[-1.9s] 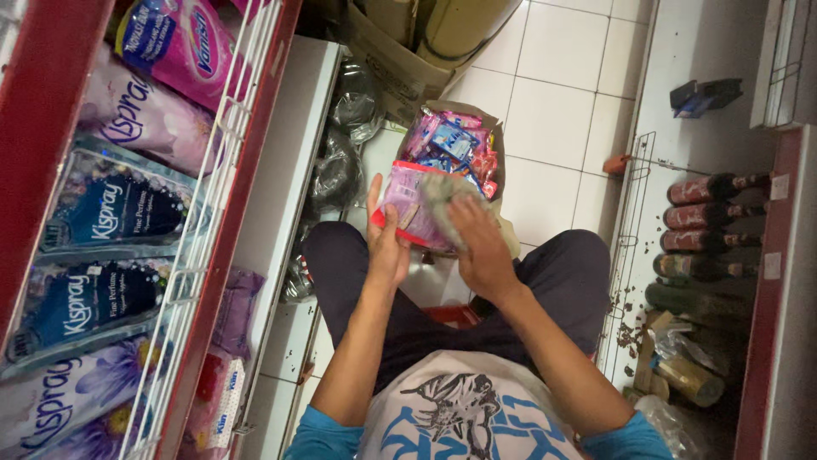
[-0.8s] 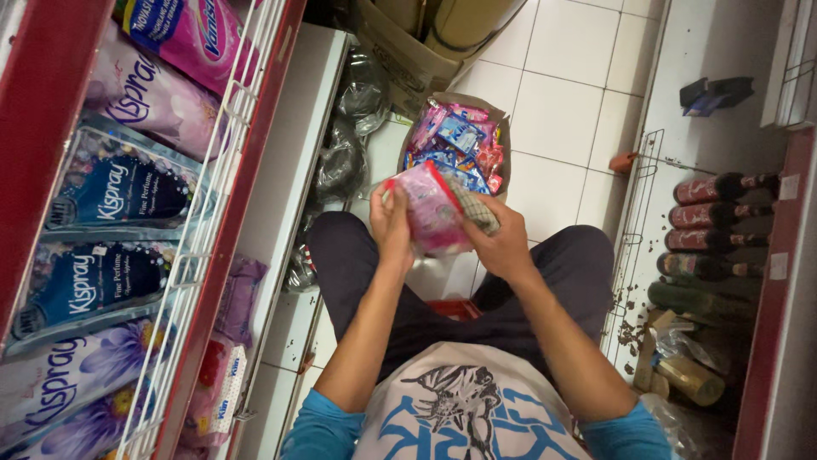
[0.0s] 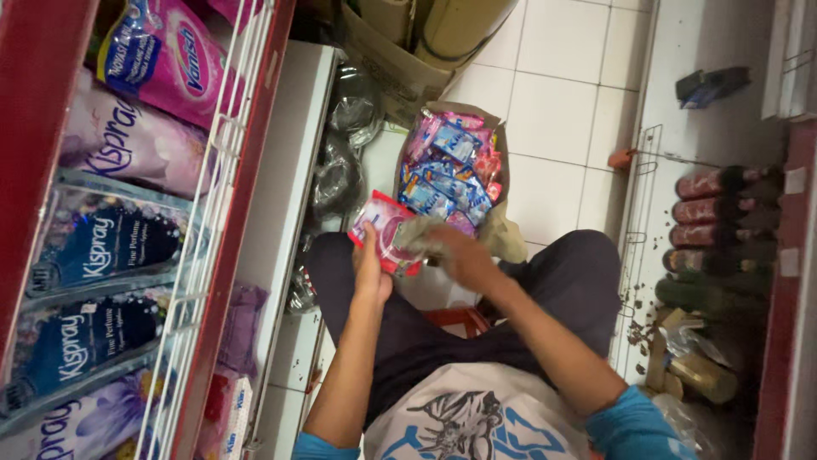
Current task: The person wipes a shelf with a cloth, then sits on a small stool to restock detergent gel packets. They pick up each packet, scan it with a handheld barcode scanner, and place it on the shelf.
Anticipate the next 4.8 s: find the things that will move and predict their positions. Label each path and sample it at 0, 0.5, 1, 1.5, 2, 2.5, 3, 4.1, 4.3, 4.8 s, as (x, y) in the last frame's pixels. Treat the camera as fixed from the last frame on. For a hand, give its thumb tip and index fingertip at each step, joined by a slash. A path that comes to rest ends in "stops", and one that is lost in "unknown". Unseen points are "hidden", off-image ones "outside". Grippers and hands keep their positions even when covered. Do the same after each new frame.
pink and red detergent gel pouch: (388, 234) (392, 232) (404, 232) (432, 252) (435, 243) (413, 249) (410, 245) (401, 232) (379, 222) (195, 231)
grey-green wiping cloth: (416, 236) (427, 200) stops
black handheld barcode scanner: hidden hidden (442, 218) (469, 219) (477, 202) (481, 241) (479, 232) hidden hidden (346, 343)
left hand: (366, 224)/(378, 217) (369, 223)/(377, 218) (379, 223)/(384, 218) (412, 229)/(429, 214) (437, 255)/(417, 216) (427, 259)/(412, 202) (422, 253)/(414, 196) (411, 253)/(412, 233) (347, 252)/(293, 224) (252, 313)/(131, 264)
right hand: (447, 257)/(425, 238) (430, 252)/(444, 235) (455, 230)/(460, 219) (446, 249)/(456, 227) (461, 226)/(471, 211) (490, 259)/(490, 237) (484, 258)/(484, 229) (437, 223)/(425, 184) (422, 229)/(418, 166) (280, 270)/(249, 138)

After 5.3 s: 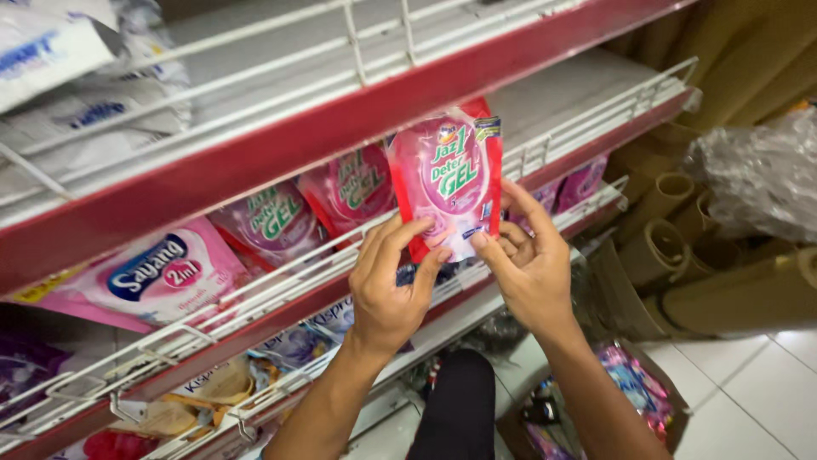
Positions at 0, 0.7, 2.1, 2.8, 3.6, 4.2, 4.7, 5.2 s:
pink and red detergent gel pouch: (448, 179) (415, 145) (411, 159) hidden hidden hidden hidden hidden
grey-green wiping cloth: (601, 403) (601, 403) (601, 403) (601, 403) (577, 407) (614, 424) (606, 440) (606, 440)
black handheld barcode scanner: (541, 409) hidden hidden (548, 410) (547, 406) (555, 380) stops
left hand: (446, 248)/(423, 219) (412, 189)/(407, 164) (459, 235)/(452, 217) (538, 441)/(548, 425) (536, 409)/(541, 393) (547, 393)/(544, 371) (532, 422)/(538, 407) (534, 417)/(541, 402)
right hand: (475, 240)/(500, 182) (434, 175)/(439, 155) (476, 204)/(478, 187) outside (562, 440)/(558, 442) (590, 447)/(591, 441) outside/(560, 456) (569, 454)/(573, 454)

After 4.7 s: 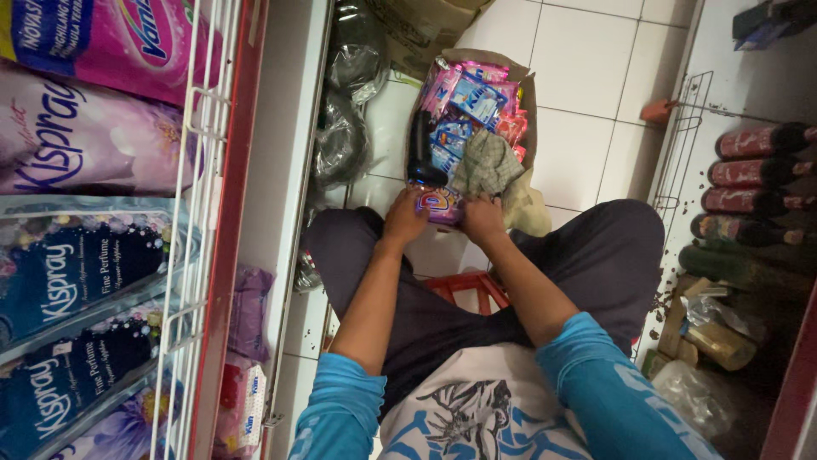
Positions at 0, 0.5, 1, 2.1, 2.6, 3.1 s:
grey-green wiping cloth: (486, 165) (486, 165) (485, 160) (475, 174) (467, 178) (460, 182)
blue So Klin detergent sachet: (476, 98) (476, 98) (476, 98) (476, 98) (456, 142) (413, 189)
left hand: (426, 208)/(422, 189) (425, 204)/(421, 185) (421, 207)/(422, 198) (457, 173)/(453, 145) (448, 155)/(451, 156) (433, 202)/(422, 187)
right hand: (462, 220)/(464, 206) (469, 205)/(472, 200) (467, 196)/(467, 190) (487, 134)/(498, 131) (474, 161)/(479, 167) (465, 186)/(474, 186)

